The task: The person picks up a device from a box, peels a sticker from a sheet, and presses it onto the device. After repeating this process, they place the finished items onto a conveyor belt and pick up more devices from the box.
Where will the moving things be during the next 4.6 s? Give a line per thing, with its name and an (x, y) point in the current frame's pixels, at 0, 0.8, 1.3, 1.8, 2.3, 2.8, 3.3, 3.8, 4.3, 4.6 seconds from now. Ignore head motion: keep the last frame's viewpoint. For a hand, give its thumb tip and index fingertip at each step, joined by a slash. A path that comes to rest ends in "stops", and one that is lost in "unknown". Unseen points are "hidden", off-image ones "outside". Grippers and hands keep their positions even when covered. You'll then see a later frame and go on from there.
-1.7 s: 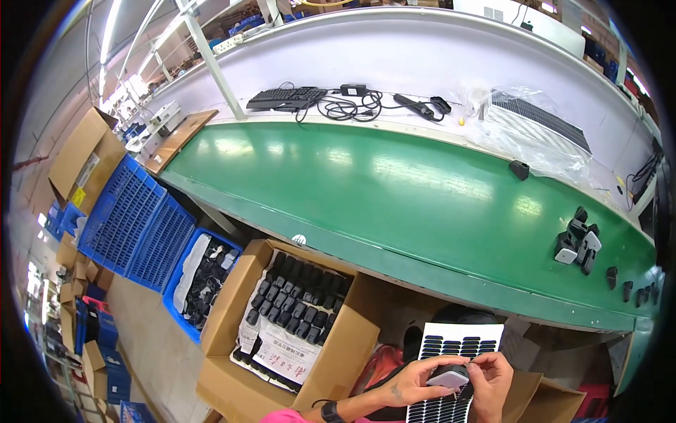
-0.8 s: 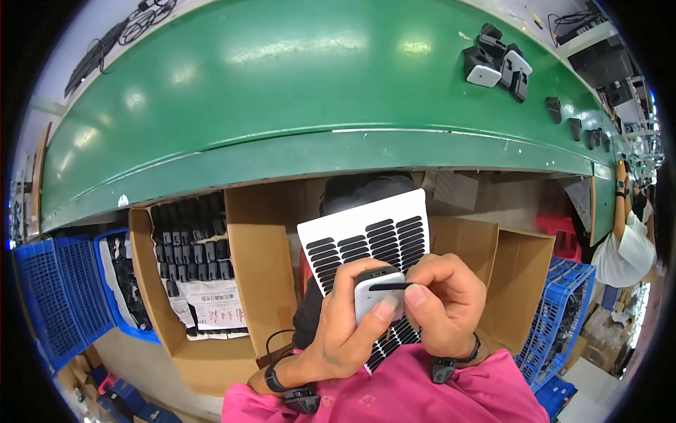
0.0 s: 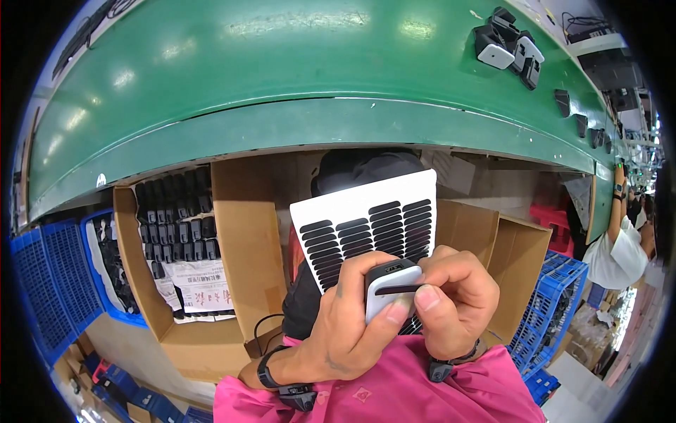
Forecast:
black device with silver base: (392, 292) (388, 292) (389, 290) (391, 291) (378, 282) (351, 277) (192, 244) (168, 272) (162, 272) (158, 272)
black sticker strip: (396, 290) (390, 291) (387, 291) (387, 297) (372, 269) (358, 262) hidden hidden hidden hidden
left hand: (404, 303)/(389, 254) (402, 308)/(384, 257) (403, 306)/(379, 255) (402, 306)/(379, 255) (380, 295)/(371, 248) (363, 284)/(363, 245) (189, 243)/(206, 223) (179, 274)/(165, 271) (173, 275)/(168, 273) (171, 270)/(158, 267)
right hand: (419, 290)/(424, 284) (411, 292)/(418, 283) (403, 288)/(415, 280) (406, 289)/(419, 279) (418, 268)/(422, 260) (397, 242)/(386, 247) (481, 185)/(472, 194) (521, 126)/(511, 133) (526, 136)/(506, 143) (499, 78)/(522, 75)

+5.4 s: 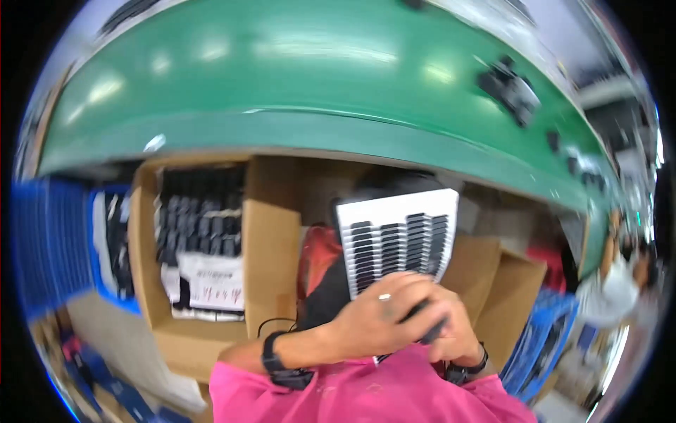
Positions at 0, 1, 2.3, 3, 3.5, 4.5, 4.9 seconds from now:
black device with silver base: (425, 320) (403, 270) (426, 285) (424, 283) (426, 284) (423, 283) (410, 267)
black sticker strip: hidden hidden (438, 274) (439, 274) (437, 273) (433, 274) (417, 252)
left hand: (425, 317)/(439, 294) (415, 277)/(409, 243) (443, 290)/(438, 251) (440, 285)/(434, 254) (441, 286)/(436, 254) (436, 290)/(432, 253) (425, 265)/(418, 236)
right hand: (428, 350)/(414, 298) (456, 237)/(462, 236) (458, 273)/(460, 267) (460, 274)/(461, 268) (458, 273)/(459, 267) (450, 272)/(454, 266) (451, 256)/(464, 231)

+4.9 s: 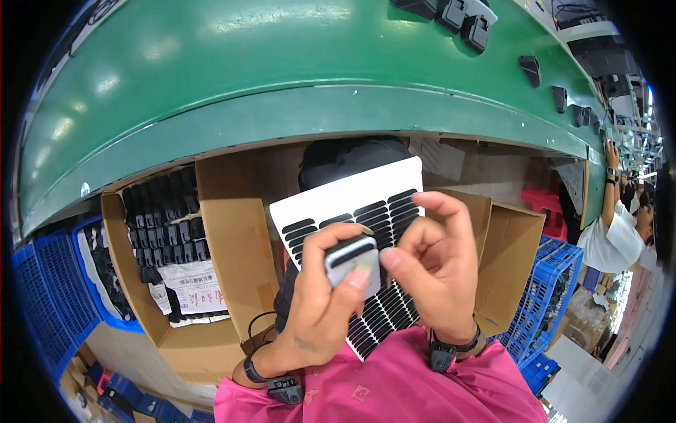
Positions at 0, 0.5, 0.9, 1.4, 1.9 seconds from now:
black device with silver base: (353, 266) (367, 295) (274, 282) (296, 262) (283, 271)
black sticker strip: (351, 255) (350, 301) hidden hidden hidden
white sheet of black stickers: (357, 243) (357, 243) (359, 260) stops
left hand: (361, 272)/(351, 231) (362, 312)/(350, 255) (277, 302)/(272, 250) (294, 277)/(299, 237) (283, 285)/(277, 247)
right hand: (398, 253)/(415, 212) (384, 306)/(387, 280) (352, 252)/(344, 225) (331, 231)/(324, 216) (326, 230)/(327, 212)

